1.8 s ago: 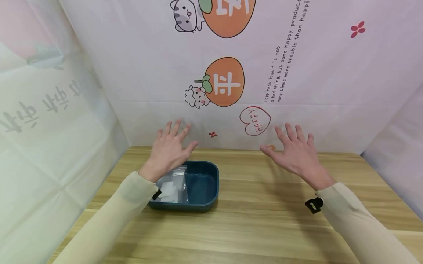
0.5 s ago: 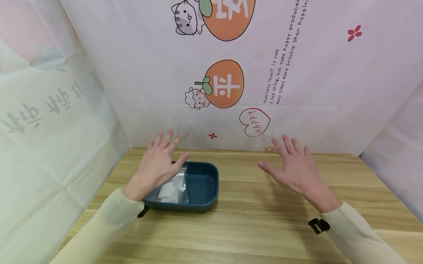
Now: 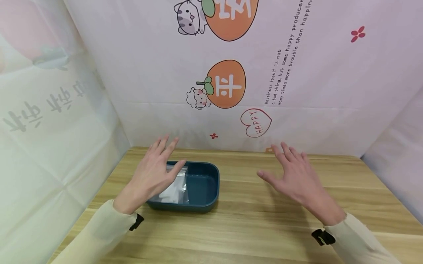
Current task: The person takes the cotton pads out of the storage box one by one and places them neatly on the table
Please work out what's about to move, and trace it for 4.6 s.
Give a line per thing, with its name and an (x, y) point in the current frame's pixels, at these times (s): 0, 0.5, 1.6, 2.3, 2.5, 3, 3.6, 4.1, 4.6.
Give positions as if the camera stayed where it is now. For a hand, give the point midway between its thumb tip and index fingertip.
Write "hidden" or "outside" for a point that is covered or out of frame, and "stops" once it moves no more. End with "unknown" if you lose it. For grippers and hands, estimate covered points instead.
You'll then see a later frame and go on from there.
dark teal storage box: (184, 187) (184, 187) (184, 187) (182, 187) (184, 187) (191, 188) (196, 188) (198, 188) (199, 189)
left hand: (185, 150) (172, 161) (149, 184) (152, 188) (155, 189) (161, 190) (166, 190) (169, 191) (170, 191)
right hand: (271, 158) (267, 163) (243, 196) (235, 199) (236, 199) (235, 195) (226, 191) (219, 187) (213, 184)

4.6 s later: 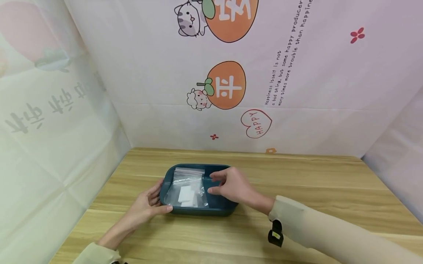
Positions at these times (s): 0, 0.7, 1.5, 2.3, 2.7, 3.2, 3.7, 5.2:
clear bag with cotton pad: (186, 188) (186, 188) (185, 188) (187, 189) (188, 186) (195, 181) (222, 164) (258, 181)
right hand: (213, 184) (202, 180) (192, 182) (188, 185) (191, 180) (201, 173) (229, 156) (264, 177)

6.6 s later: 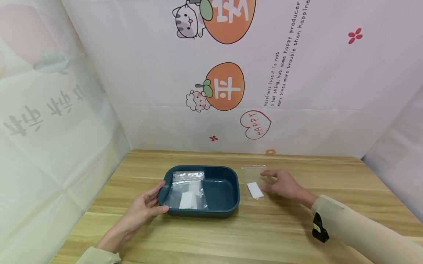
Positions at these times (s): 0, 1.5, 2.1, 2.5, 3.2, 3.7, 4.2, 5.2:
clear bag with cotton pad: (255, 183) (249, 176) stops
clear bag with cotton pad: (187, 191) (187, 191) (187, 191) (187, 191) (185, 191) (184, 191) (184, 190) (206, 177)
right hand: (265, 181) (217, 184) (207, 184) (206, 185) (194, 186) (184, 183) (184, 185) (210, 173)

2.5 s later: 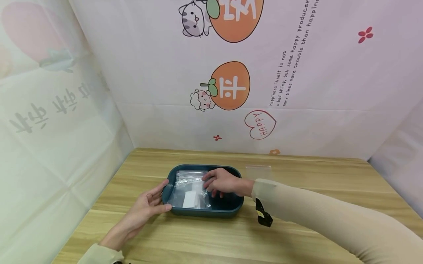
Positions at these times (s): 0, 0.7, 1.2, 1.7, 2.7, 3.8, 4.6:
clear bag with cotton pad: (190, 191) (189, 191) (188, 190) (188, 189) (210, 177) (267, 189) (274, 223)
right hand: (209, 185) (198, 186) (188, 183) (188, 185) (214, 173) (274, 184) (279, 214)

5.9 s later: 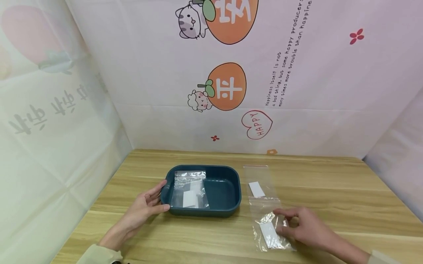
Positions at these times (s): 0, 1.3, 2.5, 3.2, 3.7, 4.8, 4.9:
right hand: (278, 221) (278, 222) (234, 185) (206, 189) (201, 188) (198, 186) (196, 184)

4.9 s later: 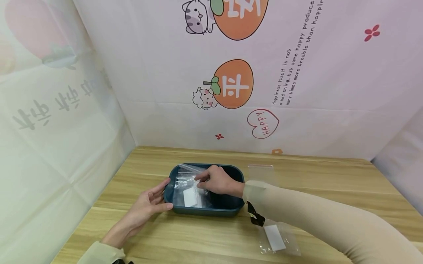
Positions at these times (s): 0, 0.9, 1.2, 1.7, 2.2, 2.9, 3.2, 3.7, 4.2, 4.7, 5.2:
clear bag with cotton pad: (191, 186) (191, 188) (192, 185) (196, 181) (211, 178) (240, 176) (259, 176) (278, 177) (285, 177) (287, 178) (289, 180)
right hand: (200, 183) (192, 185) (195, 185) (202, 178) (217, 171) (248, 170) (266, 170) (285, 170) (292, 171) (294, 172) (297, 175)

